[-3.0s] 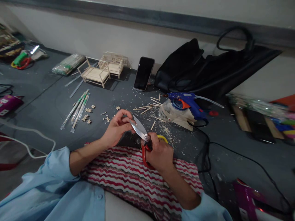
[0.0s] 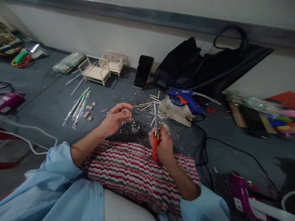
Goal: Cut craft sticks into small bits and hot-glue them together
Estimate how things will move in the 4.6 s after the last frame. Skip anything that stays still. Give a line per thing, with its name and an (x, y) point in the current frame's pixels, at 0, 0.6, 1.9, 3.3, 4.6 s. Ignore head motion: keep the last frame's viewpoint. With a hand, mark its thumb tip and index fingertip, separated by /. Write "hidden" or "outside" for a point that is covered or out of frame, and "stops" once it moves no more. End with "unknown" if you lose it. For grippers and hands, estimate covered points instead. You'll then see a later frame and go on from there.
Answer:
scissors with red and yellow handles: (157, 132) (155, 130) (149, 134) (147, 134) (146, 136)
left hand: (130, 115)/(132, 109) (109, 108)/(111, 110) (134, 116)/(134, 115) (137, 120)/(133, 115) (139, 124)/(132, 113)
right hand: (151, 133)/(152, 132) (150, 132)/(151, 128) (143, 135)/(146, 131) (145, 136)/(147, 129) (148, 142)/(146, 135)

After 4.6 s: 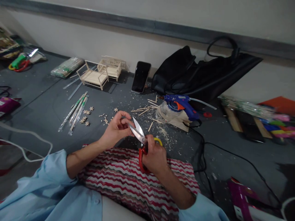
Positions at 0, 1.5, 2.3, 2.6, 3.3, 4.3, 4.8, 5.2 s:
small wooden stick bit: (130, 128) (130, 127) (128, 129) (131, 129) (129, 127) (128, 121) hidden hidden
left hand: (136, 130)/(129, 118) (135, 127)/(132, 119) (136, 131)/(134, 122) (135, 129)/(133, 120) (135, 129)/(134, 120) (128, 123)/(130, 118) (106, 119)/(110, 120) (122, 120)/(124, 121)

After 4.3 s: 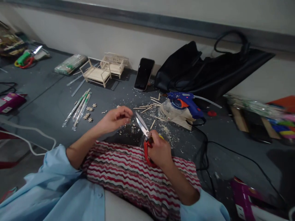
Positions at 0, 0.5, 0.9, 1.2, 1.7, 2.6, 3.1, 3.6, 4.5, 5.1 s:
small wooden stick bit: hidden hidden hidden hidden (132, 117) (133, 122) stops
left hand: (130, 120)/(132, 115) (109, 116)/(112, 117) (124, 117)/(126, 118) (127, 120)/(129, 123) (132, 117)/(131, 116) (137, 122)/(132, 115) (138, 124)/(129, 116) (137, 123)/(130, 114) (137, 123)/(132, 117) (138, 124)/(132, 118)

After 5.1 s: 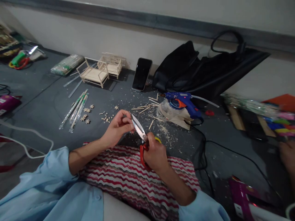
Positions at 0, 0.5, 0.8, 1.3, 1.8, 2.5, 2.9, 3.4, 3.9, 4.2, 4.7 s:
scissors with red and yellow handles: (145, 138) (150, 134) (149, 134) (149, 133) (149, 134) (146, 138) stops
left hand: (136, 125)/(130, 119) (118, 119)/(122, 120) (116, 118)/(120, 119) (132, 125)/(133, 126) (131, 127)/(134, 128) (133, 122)/(130, 119) (133, 122)/(133, 120) (133, 121)/(131, 117) (134, 124)/(130, 116) (133, 124)/(130, 115) (135, 125)/(131, 114)
right hand: (146, 145)/(143, 140) (150, 139)/(149, 136) (150, 140)/(148, 135) (149, 140)/(148, 134) (149, 140)/(148, 134) (143, 141)/(144, 136) (143, 141)/(144, 136) (143, 141)/(144, 136) (144, 141)/(144, 138) (144, 142)/(144, 138) (146, 146)/(143, 140)

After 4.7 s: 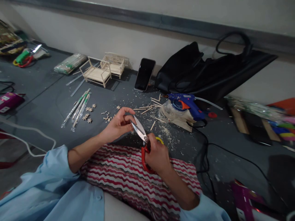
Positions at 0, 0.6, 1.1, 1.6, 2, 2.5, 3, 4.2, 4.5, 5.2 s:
scissors with red and yellow handles: (146, 140) (146, 140) (147, 138) (150, 137) (146, 139) (146, 138) (145, 140) (151, 138) (146, 139) (146, 140)

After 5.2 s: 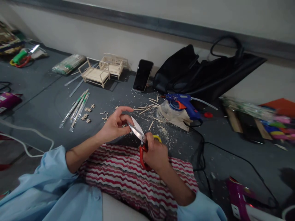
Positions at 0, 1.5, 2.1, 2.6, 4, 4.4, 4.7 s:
scissors with red and yellow handles: (144, 139) (151, 132) (154, 134) (152, 133) (153, 135) stops
left hand: (134, 128)/(132, 111) (119, 125)/(121, 127) (124, 123)/(126, 124) (132, 121)/(131, 123) (125, 125)/(128, 126) (127, 127)/(130, 128) (127, 126)/(129, 128)
right hand: (145, 145)/(144, 139) (147, 135)/(149, 134) (147, 135)/(151, 134) (147, 136)/(149, 133) stops

